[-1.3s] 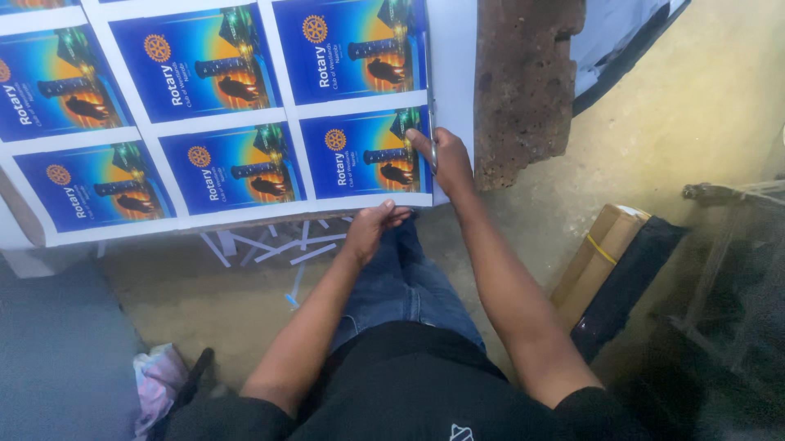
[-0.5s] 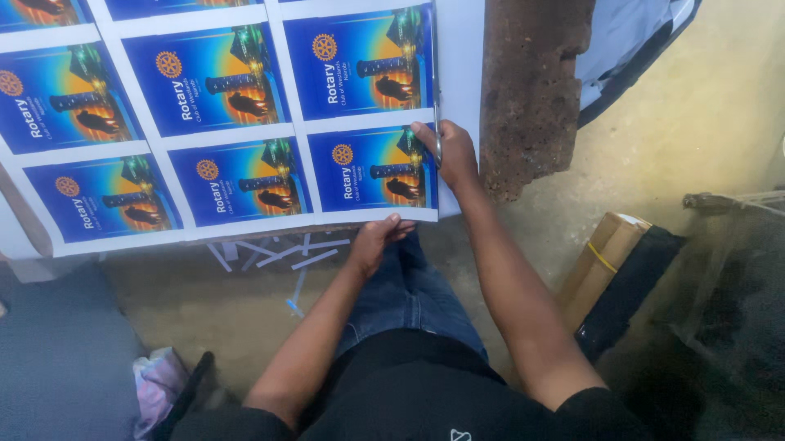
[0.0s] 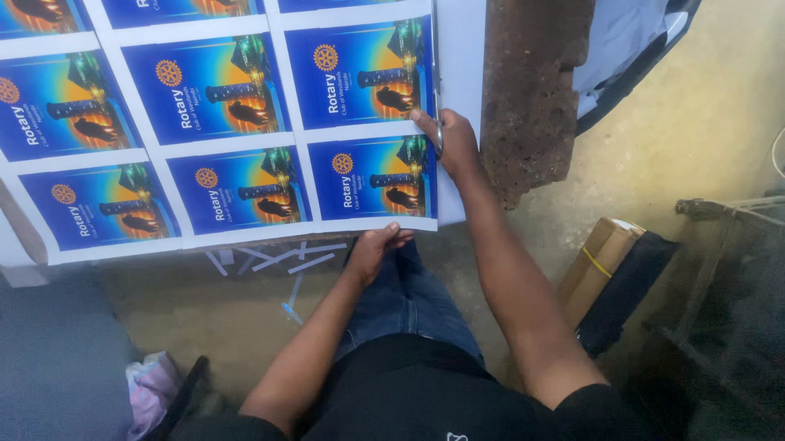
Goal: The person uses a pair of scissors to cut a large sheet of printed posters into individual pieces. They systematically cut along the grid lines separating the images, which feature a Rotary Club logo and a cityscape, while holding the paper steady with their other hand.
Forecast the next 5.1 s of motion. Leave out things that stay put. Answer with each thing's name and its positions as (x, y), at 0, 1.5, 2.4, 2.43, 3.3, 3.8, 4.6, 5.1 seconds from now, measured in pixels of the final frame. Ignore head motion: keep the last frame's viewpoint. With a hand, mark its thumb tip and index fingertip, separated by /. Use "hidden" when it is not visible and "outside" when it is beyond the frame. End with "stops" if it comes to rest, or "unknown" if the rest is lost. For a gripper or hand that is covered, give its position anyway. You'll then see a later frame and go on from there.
metal scissors: (438, 108) (435, 56) (431, 5) outside outside outside outside outside
large sheet of printed Rotary posters: (211, 93) (211, 84) (203, 65) (202, 63) (195, 48) (179, 5) stops
left hand: (395, 221)/(408, 229) (395, 223)/(408, 229) (393, 226)/(406, 229) (394, 226)/(406, 229) (395, 226)/(409, 230) (387, 147)/(388, 151) (336, 44)/(296, 7) (346, 46)/(298, 9)
right hand: (404, 109)/(425, 136) (402, 62)/(421, 88) (403, 13)/(424, 40) (403, 10)/(424, 38) outside/(426, 14) outside/(413, 11) outside outside

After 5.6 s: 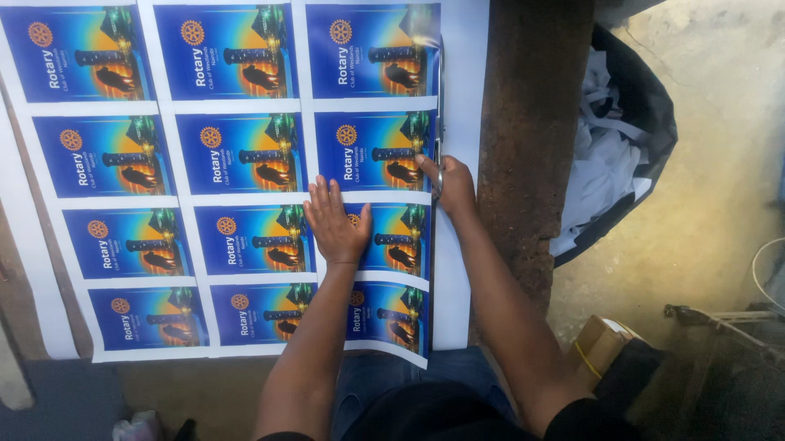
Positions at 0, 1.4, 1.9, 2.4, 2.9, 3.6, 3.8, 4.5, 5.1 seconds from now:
metal scissors: (439, 145) (440, 112) (442, 96) (442, 91) (440, 74) (440, 56) (440, 54) (442, 45) (450, 144)
right hand: (414, 154)/(426, 176) (415, 122)/(429, 144) (417, 105)/(429, 128) (419, 103)/(431, 124) (413, 83)/(427, 108) (415, 65)/(429, 90) (415, 64)/(427, 88) (418, 55)/(430, 78) (434, 166)/(445, 182)

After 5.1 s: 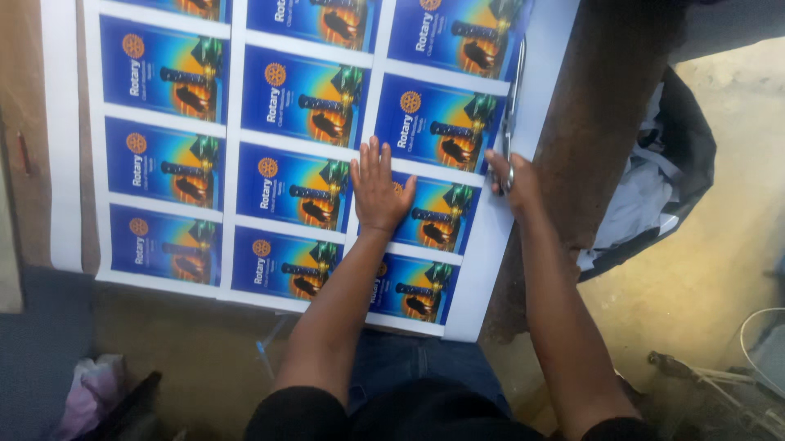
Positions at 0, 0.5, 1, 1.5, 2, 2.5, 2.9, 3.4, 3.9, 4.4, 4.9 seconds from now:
metal scissors: (509, 132) (480, 318) (516, 312) (530, 318) (512, 322) (500, 323) (494, 321) (495, 320) (491, 324) (481, 323) (479, 321)
left hand: (415, 175)/(387, 142) (408, 196)/(397, 179) (410, 306)/(399, 284) (424, 326)/(415, 321) (441, 310)/(441, 308) (440, 311)/(445, 309) (440, 316)/(446, 315) stops
right hand: (487, 151)/(494, 169) (463, 350)/(482, 360) (526, 355)/(536, 351) (564, 347)/(562, 335) (548, 353)/(549, 333) (531, 348)/(534, 338) (523, 349)/(527, 338) (521, 345)/(529, 338) (518, 348)/(528, 343) (505, 349)/(516, 341) (503, 346)/(515, 339)

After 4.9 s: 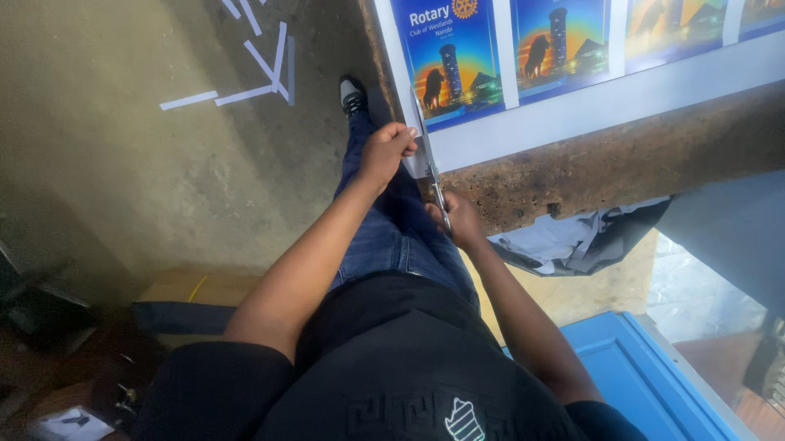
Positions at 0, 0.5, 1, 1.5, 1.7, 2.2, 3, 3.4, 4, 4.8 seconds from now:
metal scissors: (433, 172) (426, 149) (424, 136) (423, 132) (420, 118) (418, 113) (413, 97) (413, 91) (412, 85) (412, 80)
right hand: (425, 206)/(436, 213) (419, 190)/(429, 196) (413, 179)/(427, 187) (414, 173)/(426, 182) (413, 161)/(426, 170) (408, 155)/(421, 164) (400, 136)/(418, 147) (400, 128)/(419, 139) (398, 124)/(416, 135) (402, 122)/(418, 131)

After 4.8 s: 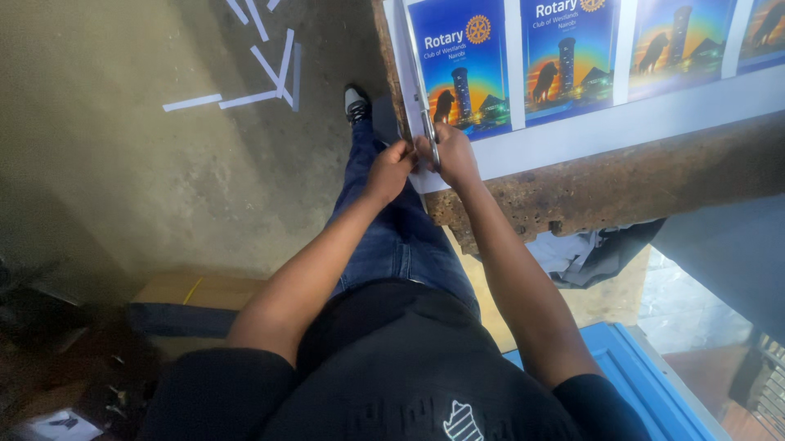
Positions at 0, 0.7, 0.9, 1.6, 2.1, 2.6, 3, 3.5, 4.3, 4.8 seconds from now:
metal scissors: (424, 98) (457, 210) (471, 199) (455, 171) (429, 98) (415, 68) (415, 68) (413, 71) (410, 46) (410, 44)
white paper strip: (404, 86) (322, 90) stops
left hand: (420, 152)/(421, 158) (364, 160)/(363, 154) (392, 142)/(397, 136) (385, 64)/(389, 58) outside/(392, 6) outside/(393, 8) outside/(391, 11) stops
right hand: (413, 138)/(428, 148) (455, 253)/(466, 257) (464, 246)/(472, 248) (452, 212)/(453, 213) (419, 131)/(427, 140) (404, 108)/(411, 115) (399, 111)/(412, 125) (400, 114)/(413, 125) (402, 97)/(411, 104) (401, 88)/(410, 97)

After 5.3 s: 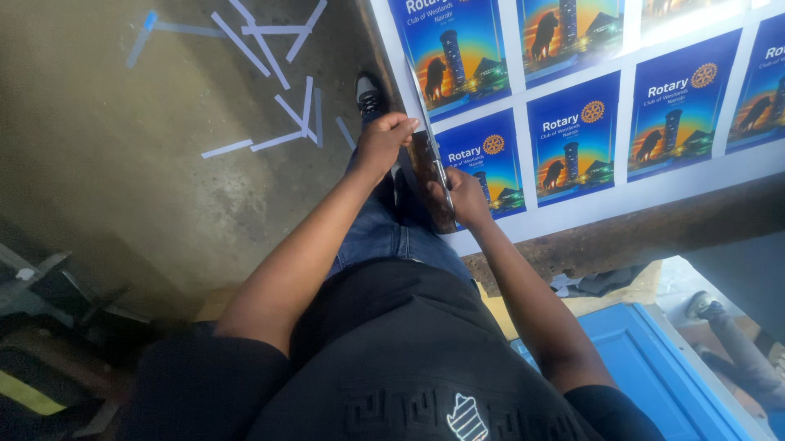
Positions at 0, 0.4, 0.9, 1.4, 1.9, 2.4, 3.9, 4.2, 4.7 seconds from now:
metal scissors: (433, 145) (428, 126) (424, 114) (421, 105) (417, 95) (415, 84) (414, 78) stops
left hand: (418, 121)/(415, 126) (419, 122)/(417, 128) (417, 122)/(415, 129) (418, 122)/(415, 129) (418, 122)/(416, 131) (411, 126)/(415, 132) (363, 1)/(341, 5) outside/(359, 2) outside
right hand: (429, 185)/(440, 191) (426, 170)/(435, 176) (420, 160)/(432, 167) (419, 155)/(431, 163) (416, 143)/(424, 148) (411, 128)/(424, 135) (410, 122)/(420, 125) (408, 119)/(422, 127) (411, 120)/(427, 127)

